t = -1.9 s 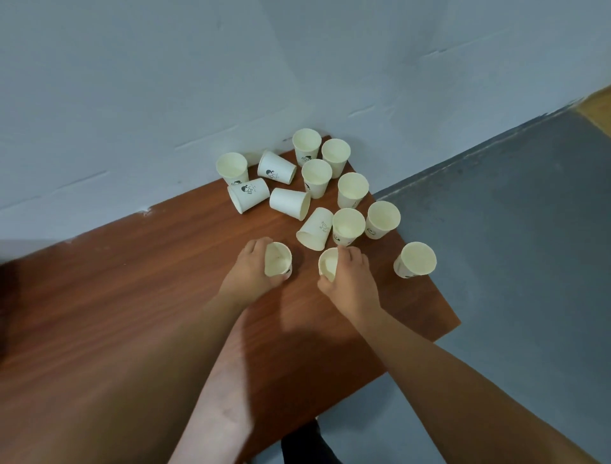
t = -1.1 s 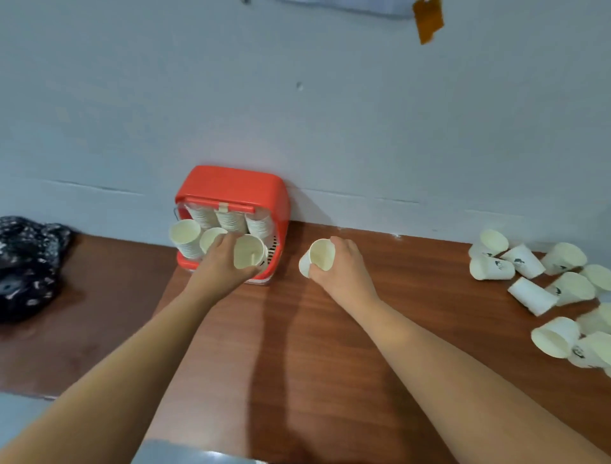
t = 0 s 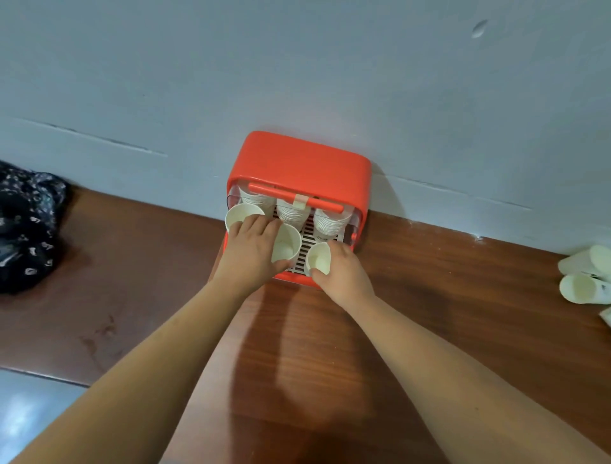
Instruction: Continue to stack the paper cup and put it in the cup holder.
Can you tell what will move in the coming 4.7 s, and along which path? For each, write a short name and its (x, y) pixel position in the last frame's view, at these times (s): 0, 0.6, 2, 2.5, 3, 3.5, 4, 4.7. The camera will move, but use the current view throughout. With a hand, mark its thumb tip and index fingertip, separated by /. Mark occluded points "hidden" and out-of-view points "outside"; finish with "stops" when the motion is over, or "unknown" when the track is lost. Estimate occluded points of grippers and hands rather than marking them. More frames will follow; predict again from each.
white paper cup: outside outside outside (597, 342) (460, 272) (289, 223) (287, 240) (284, 236)
white paper cup: outside outside outside outside (511, 296) (359, 255) (316, 249) (311, 257)
left hand: (290, 265)/(276, 228) (419, 277)/(407, 263) outside (604, 334)/(571, 326) (470, 271)/(430, 249) (301, 234)/(270, 197) (296, 263)/(283, 222) (335, 260)/(325, 239)
right hand: (313, 271)/(325, 250) (493, 294)/(505, 274) outside outside (533, 321)/(551, 284) (364, 276)/(373, 242) (315, 268)/(327, 236) (381, 276)/(395, 252)

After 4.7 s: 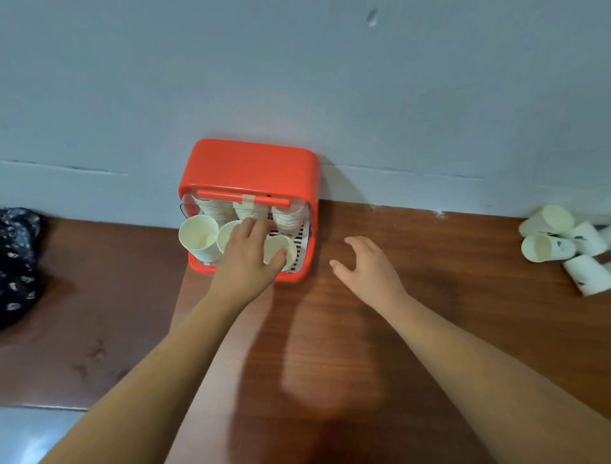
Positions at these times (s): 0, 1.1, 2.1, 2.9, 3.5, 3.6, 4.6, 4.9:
white paper cup: outside outside outside (288, 248) (231, 232) (236, 238) stops
white paper cup: hidden outside outside (394, 260) (284, 243) (279, 247) (277, 253) (277, 253)
left hand: (280, 252)/(272, 233) outside outside (311, 275)/(288, 226) (245, 246)/(225, 209) (247, 254)/(231, 215) (357, 277)/(352, 260) (487, 263)/(477, 246)
right hand: (333, 261)/(347, 237) outside outside (400, 284)/(417, 233) (281, 261)/(290, 222) (276, 264)/(285, 227) (425, 276)/(435, 253) (578, 287)/(588, 271)

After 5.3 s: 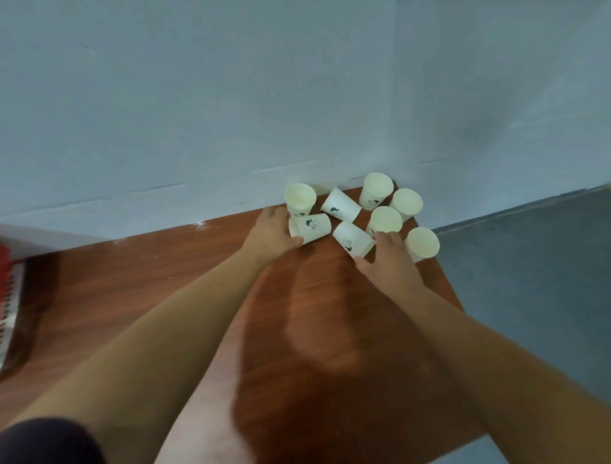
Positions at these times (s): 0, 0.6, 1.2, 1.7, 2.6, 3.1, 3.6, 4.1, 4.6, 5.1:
white paper cup: (311, 228) (309, 234) (154, 262) outside outside outside outside stops
white paper cup: (352, 239) (344, 248) (252, 261) outside outside outside outside stops
left hand: (301, 241)/(288, 218) (308, 249)/(292, 228) (162, 281)/(126, 254) outside outside outside outside (8, 412)/(5, 392) (328, 264)/(316, 241) (391, 244)/(379, 206)
right hand: (356, 259)/(374, 239) (344, 264)/(361, 247) (251, 283)/(275, 238) outside outside outside outside (138, 363)/(175, 320) (424, 275)/(445, 251) (407, 259)/(434, 225)

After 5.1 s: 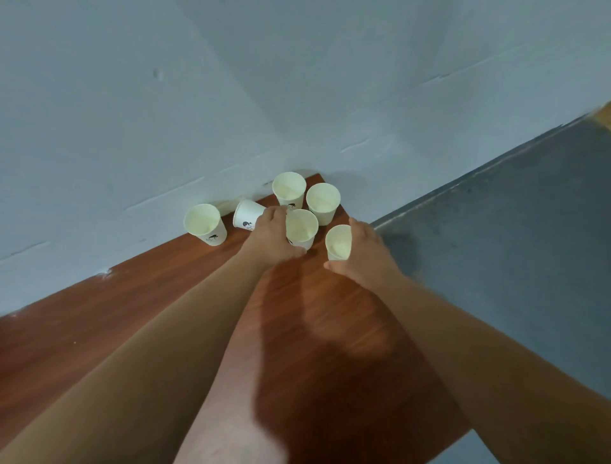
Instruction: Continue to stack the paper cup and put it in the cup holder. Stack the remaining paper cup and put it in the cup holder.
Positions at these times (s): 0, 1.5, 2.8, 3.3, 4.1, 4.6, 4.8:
white paper cup: (301, 229) outside hidden hidden hidden hidden hidden
white paper cup: (339, 243) outside outside outside stops
left hand: (304, 252)/(288, 211) outside outside outside (86, 297)/(82, 285) (212, 229)/(183, 212) (217, 225)/(191, 211)
right hand: (324, 265)/(353, 218) outside outside outside (186, 266)/(199, 236) (242, 232)/(249, 211) (241, 229)/(253, 210)

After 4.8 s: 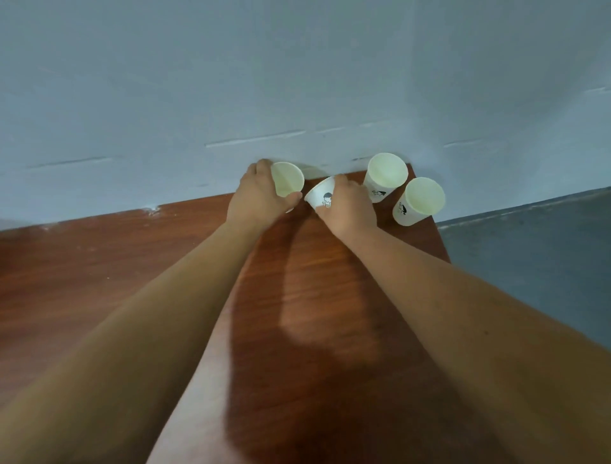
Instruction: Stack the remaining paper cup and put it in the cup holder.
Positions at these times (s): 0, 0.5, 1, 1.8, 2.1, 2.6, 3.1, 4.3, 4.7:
white paper cup: (286, 182) (182, 229) outside outside outside hidden hidden hidden hidden
white paper cup: (322, 195) (259, 237) outside outside outside outside outside outside outside
left hand: (299, 194)/(271, 168) (188, 239)/(162, 217) outside outside outside outside outside (15, 359)/(28, 327) (309, 236)/(297, 207)
right hand: (320, 205)/(337, 186) (249, 245)/(266, 212) outside outside outside outside outside (214, 320)/(257, 272) (424, 249)/(458, 213)

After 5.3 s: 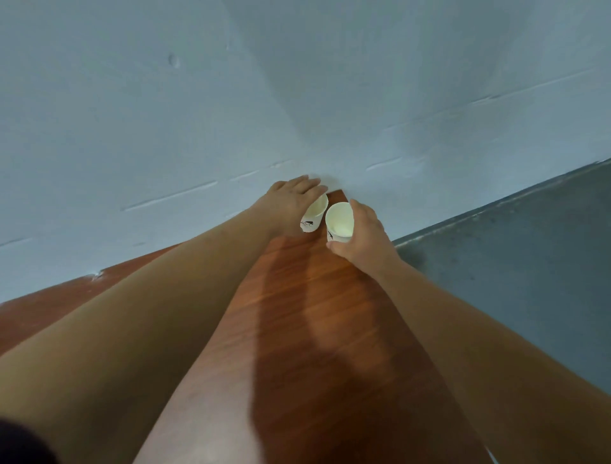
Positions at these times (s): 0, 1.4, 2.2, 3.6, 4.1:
white paper cup: (314, 211) outside outside hidden hidden
white paper cup: (340, 223) outside outside outside outside
left hand: (306, 227)/(322, 183) outside outside outside outside
right hand: (326, 244)/(352, 200) outside outside outside outside

